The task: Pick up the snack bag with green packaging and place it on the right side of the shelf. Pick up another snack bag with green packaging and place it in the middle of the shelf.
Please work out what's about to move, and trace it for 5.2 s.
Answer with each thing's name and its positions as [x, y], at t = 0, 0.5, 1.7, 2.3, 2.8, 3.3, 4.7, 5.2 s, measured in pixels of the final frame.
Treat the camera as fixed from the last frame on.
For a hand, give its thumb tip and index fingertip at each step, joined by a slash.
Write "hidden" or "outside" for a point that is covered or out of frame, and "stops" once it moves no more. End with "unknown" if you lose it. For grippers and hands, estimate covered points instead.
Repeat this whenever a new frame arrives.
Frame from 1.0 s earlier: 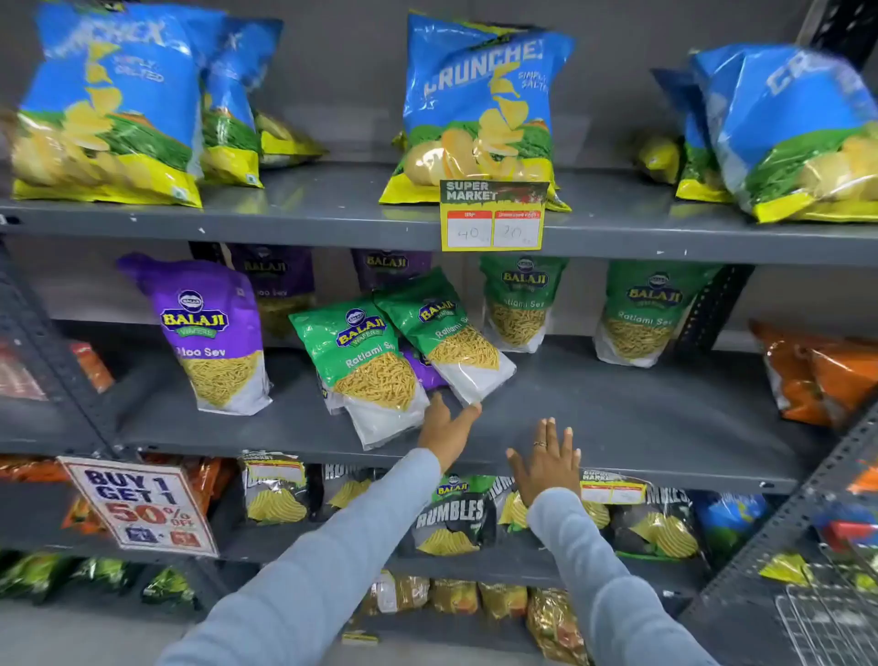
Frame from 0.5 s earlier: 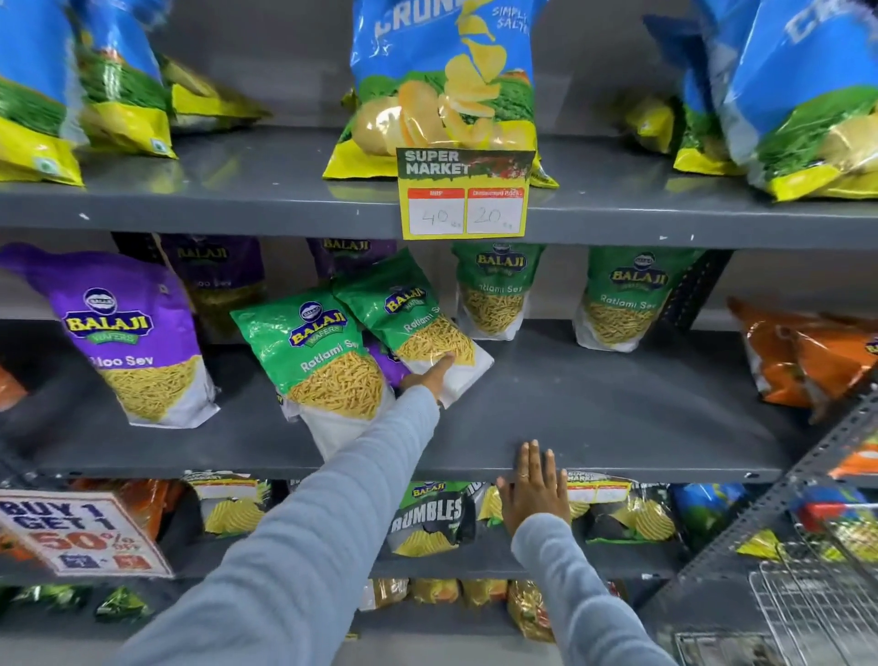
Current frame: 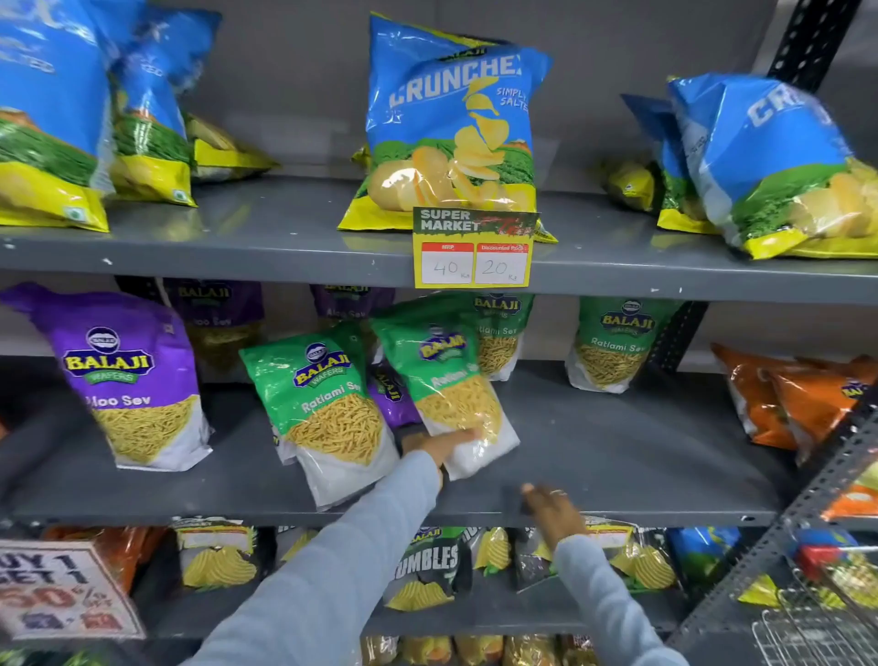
green Balaji Ratlami Sev bag: [449, 383] [478, 520] [639, 396] [694, 389] [688, 395] stops
green Balaji Ratlami Sev bag: [327, 408] [327, 408] [327, 408] [327, 408] [327, 408] [328, 409] [512, 383] [526, 389]
left hand: [486, 425]/[446, 434] [462, 627]/[439, 601] [630, 466]/[600, 439] [655, 459]/[619, 419] [430, 442]/[427, 432] [360, 459]/[306, 454] [514, 461]/[472, 398] [512, 475]/[477, 411]
right hand: [527, 488]/[537, 491] [491, 629]/[498, 569] [638, 472]/[660, 431] [663, 469]/[705, 449] [450, 509]/[464, 483] [440, 515]/[457, 523] [522, 466]/[546, 415] [530, 465]/[574, 429]

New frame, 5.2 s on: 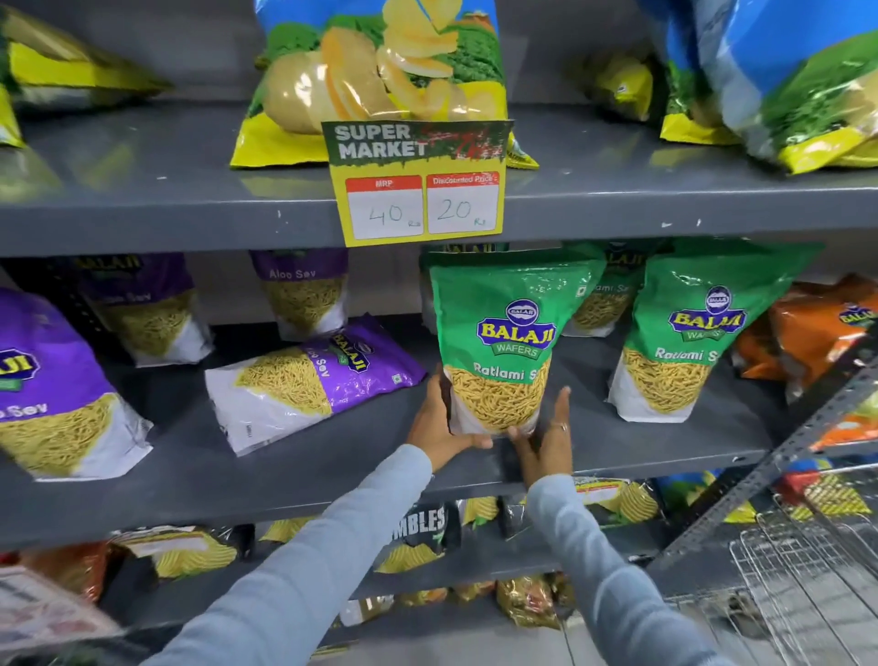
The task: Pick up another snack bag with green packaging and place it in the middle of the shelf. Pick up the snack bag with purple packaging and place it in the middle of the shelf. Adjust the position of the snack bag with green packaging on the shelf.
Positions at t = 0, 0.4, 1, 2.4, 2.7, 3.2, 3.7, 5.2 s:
green Balaji Ratlami Sev bag: [505, 349] [507, 350] [507, 350] [507, 350] [507, 350] [507, 350] [507, 350] [479, 349]
purple Balaji Aloo Sev bag: [313, 384] [319, 380] [335, 433] [281, 355] [293, 358] [273, 357] [255, 363] [246, 364]
left hand: [494, 446]/[452, 377] [294, 385]/[266, 352] [303, 439]/[293, 446] [277, 444]/[268, 411] [271, 440]/[257, 415] [245, 456]/[239, 413] [248, 468]/[198, 417] [497, 443]/[440, 398]
right hand: [514, 431]/[560, 387] [372, 498]/[374, 465] [352, 445]/[379, 486] [323, 450]/[343, 396] [319, 453]/[338, 407] [309, 446]/[324, 396] [310, 461]/[326, 396] [617, 398]/[716, 378]

